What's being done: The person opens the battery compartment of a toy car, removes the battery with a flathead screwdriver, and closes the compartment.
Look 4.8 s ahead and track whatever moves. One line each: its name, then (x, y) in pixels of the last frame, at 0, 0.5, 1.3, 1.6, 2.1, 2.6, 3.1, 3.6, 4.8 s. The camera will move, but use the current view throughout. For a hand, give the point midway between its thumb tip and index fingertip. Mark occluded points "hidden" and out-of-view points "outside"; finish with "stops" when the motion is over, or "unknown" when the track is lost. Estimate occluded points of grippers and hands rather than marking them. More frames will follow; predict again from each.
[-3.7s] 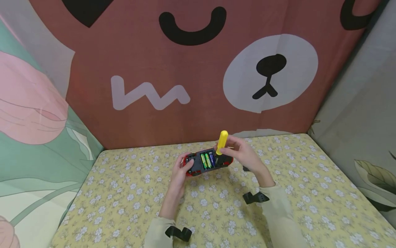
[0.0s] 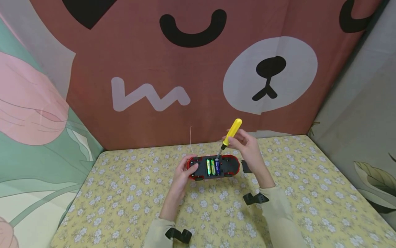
yellow-handled screwdriver: (229, 138) (231, 137) (240, 136) (249, 135) (264, 138) (273, 147) (278, 159) (277, 165) (280, 169)
right hand: (229, 135) (232, 134) (242, 132) (252, 129) (265, 130) (275, 139) (279, 151) (279, 158) (271, 146)

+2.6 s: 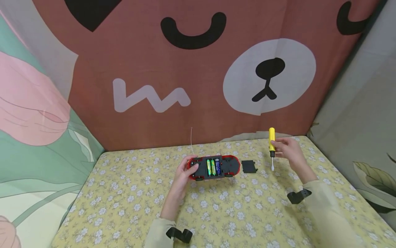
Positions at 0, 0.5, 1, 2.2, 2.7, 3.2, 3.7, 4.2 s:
yellow-handled screwdriver: (272, 147) (277, 159) (276, 165) (278, 169) stops
right hand: (275, 140) (279, 152) (278, 158) (271, 147) (252, 138) (240, 141) (227, 145) (216, 154)

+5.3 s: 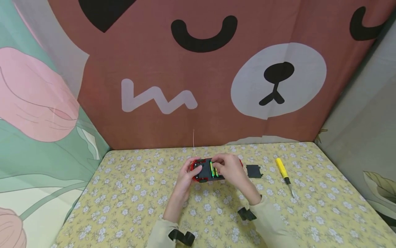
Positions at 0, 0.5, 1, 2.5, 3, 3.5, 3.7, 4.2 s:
red toy car: (216, 169) (217, 171) (217, 172) (216, 169) (212, 168) (206, 165) stops
green battery: (212, 169) (213, 171) (214, 171) (218, 159) (228, 153) (237, 151) (239, 152) (240, 156)
left hand: (203, 162) (204, 163) (205, 164) (202, 162) (199, 161) (192, 158) stops
right hand: (213, 164) (214, 165) (215, 165) (219, 153) (231, 145) (239, 144) (241, 145) (242, 150)

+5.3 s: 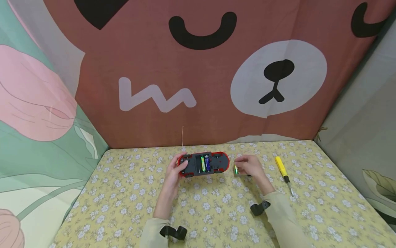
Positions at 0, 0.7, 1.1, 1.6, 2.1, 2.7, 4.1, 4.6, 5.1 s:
right hand: (237, 162) (235, 168) (236, 170) (241, 156) (236, 144) (223, 146) (206, 168) stops

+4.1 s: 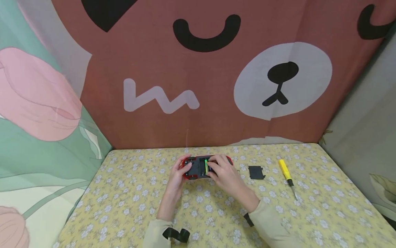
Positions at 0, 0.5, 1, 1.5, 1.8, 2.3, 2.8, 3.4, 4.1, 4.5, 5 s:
green battery: (206, 166) (206, 166) (206, 166) hidden hidden hidden (206, 170) (207, 169) (209, 169) (211, 167) (216, 165)
right hand: (208, 169) (206, 170) (207, 171) (208, 171) (208, 172) (207, 171) (206, 174) (207, 173) (209, 168) (210, 166) (217, 157)

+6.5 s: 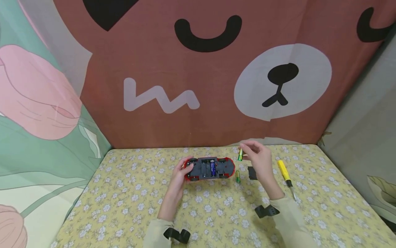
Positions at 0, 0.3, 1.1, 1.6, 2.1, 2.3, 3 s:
green battery: (240, 154) (246, 155) (247, 164) (246, 167) (245, 169) (245, 170) (244, 173)
right hand: (243, 144) (247, 147) (249, 156) (246, 158) (246, 161) (246, 161) (245, 165)

